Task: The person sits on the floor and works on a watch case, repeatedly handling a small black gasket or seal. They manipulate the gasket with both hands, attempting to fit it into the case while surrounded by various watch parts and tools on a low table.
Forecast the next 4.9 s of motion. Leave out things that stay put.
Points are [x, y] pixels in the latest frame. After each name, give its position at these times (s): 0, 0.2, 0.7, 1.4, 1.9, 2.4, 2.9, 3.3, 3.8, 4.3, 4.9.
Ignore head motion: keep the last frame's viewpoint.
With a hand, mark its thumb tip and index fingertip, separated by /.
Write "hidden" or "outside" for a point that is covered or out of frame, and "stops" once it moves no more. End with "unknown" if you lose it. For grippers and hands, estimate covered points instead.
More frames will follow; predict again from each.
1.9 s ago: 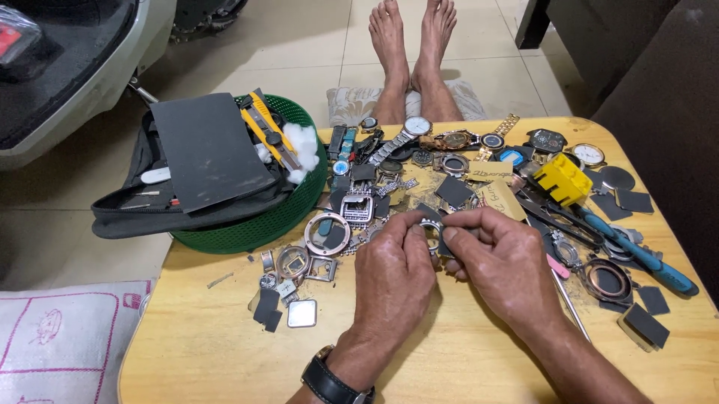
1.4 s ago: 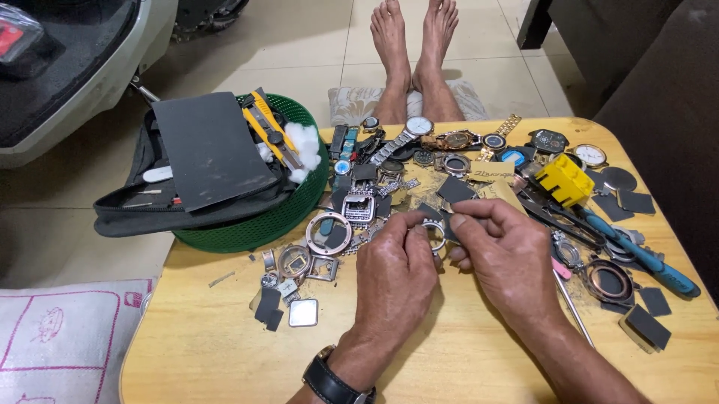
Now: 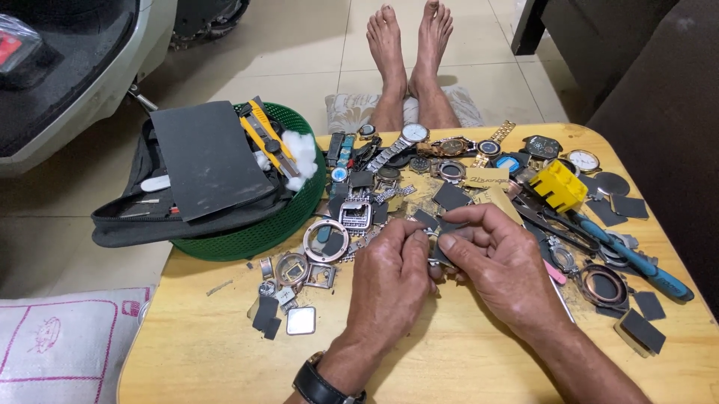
small black sandpaper-like piece: [443, 251] [439, 248] [446, 235] [438, 245] [431, 244] [437, 232] [439, 244] [441, 236] stops
left hand: [425, 241]/[434, 234] [424, 242]/[431, 239] [426, 243]/[434, 240] [417, 235]/[422, 229] [417, 235]/[420, 228] [418, 235]/[422, 226] [419, 238]/[423, 230] stops
right hand: [446, 248]/[445, 221] [445, 247]/[451, 215] [449, 231]/[457, 212] [441, 245]/[444, 223] [440, 242]/[443, 234] [447, 233]/[443, 214] [442, 236]/[449, 235] [445, 231]/[446, 220] [442, 227]/[452, 224] stops

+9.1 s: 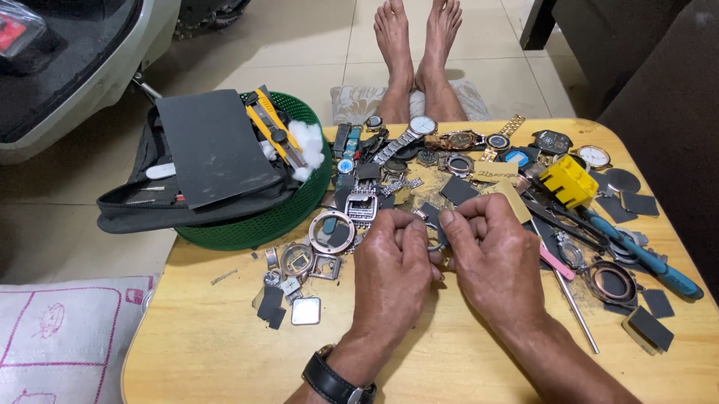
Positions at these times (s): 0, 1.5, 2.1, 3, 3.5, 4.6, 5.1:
left hand: [427, 232]/[425, 225] [435, 239]/[444, 246] [426, 232]/[436, 230] [426, 230]/[431, 223] stops
right hand: [447, 220]/[456, 219] [453, 226]/[461, 219] [448, 224]/[454, 217] [444, 227]/[447, 218] [437, 233]/[443, 222] [439, 235]/[438, 218] [445, 229]/[442, 213]

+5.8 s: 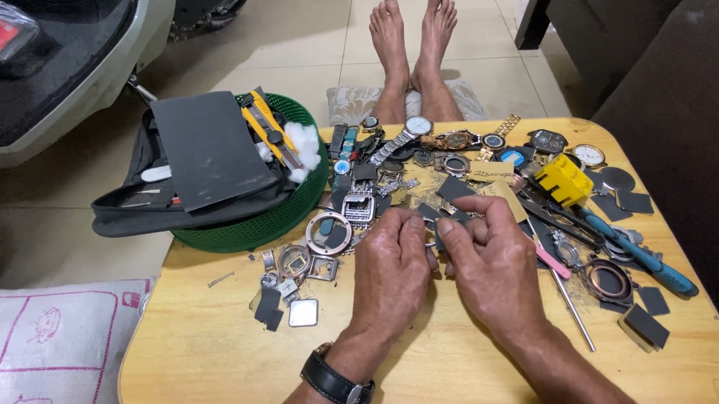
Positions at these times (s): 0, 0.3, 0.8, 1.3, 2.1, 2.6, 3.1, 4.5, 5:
silver round watch case: [430, 235] [434, 237] [446, 245] [440, 239] [444, 237] [443, 231] [449, 231] [450, 243] [445, 242]
small black sandpaper-like piece: [442, 235] [442, 232] [448, 227] [446, 230] [457, 227] [466, 221] [464, 225] [452, 230] [452, 237]
left hand: [422, 227]/[430, 229] [426, 228]/[435, 233] [437, 241]/[440, 242] [437, 248]/[440, 248] [444, 244]/[446, 234] [442, 236]/[441, 237] [453, 238]/[449, 247] [440, 239]/[441, 247] [432, 233]/[437, 244]
right hand: [447, 229]/[458, 206] [448, 228]/[458, 205] [454, 223]/[460, 205] [449, 230]/[458, 212] [467, 221]/[472, 202] [478, 217]/[479, 202] [468, 220]/[463, 202] [458, 225]/[454, 205] [458, 227]/[455, 199]

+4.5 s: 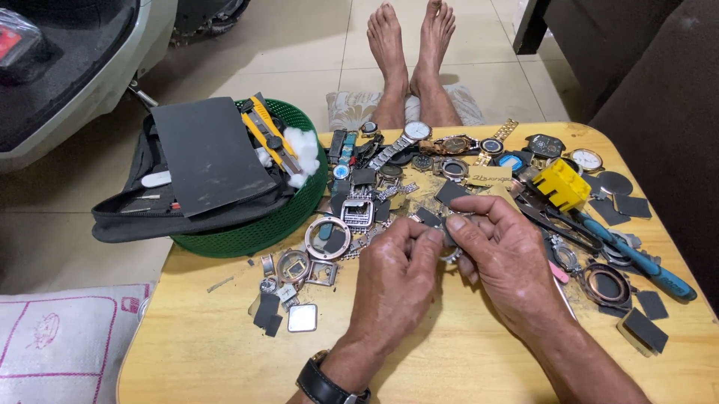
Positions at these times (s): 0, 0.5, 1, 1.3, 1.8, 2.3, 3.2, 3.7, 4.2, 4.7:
right hand: [456, 227]/[453, 207] [456, 230]/[454, 202] [457, 229]/[452, 206] [459, 228]/[451, 207] [457, 227]/[453, 208] [455, 236]/[447, 207] [456, 229]/[452, 208] [456, 225]/[454, 208] [454, 235]/[442, 221] [456, 224]/[454, 207]

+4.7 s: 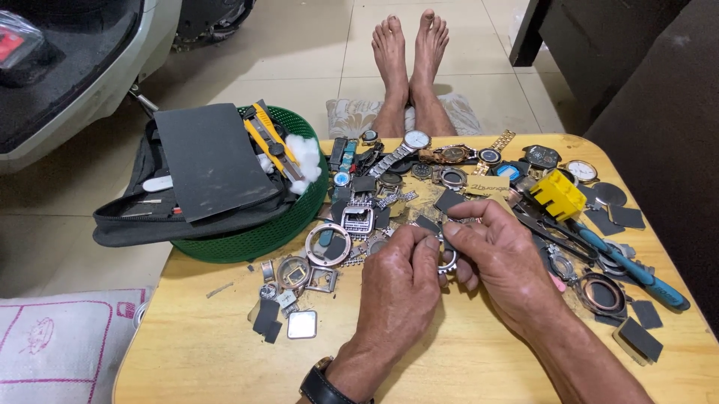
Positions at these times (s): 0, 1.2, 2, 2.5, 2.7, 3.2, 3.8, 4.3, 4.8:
small black sandpaper-like piece: [449, 239] [447, 240] [441, 252] [449, 243] [450, 253] [447, 248] [443, 237] [444, 245] [445, 232]
right hand: [453, 230]/[451, 213] [450, 233]/[446, 214] [444, 245]/[444, 220] [455, 234]/[448, 213] [453, 239]/[449, 215] [447, 237]/[447, 214] [445, 228]/[451, 210] [447, 237]/[452, 210] [446, 226]/[455, 208]

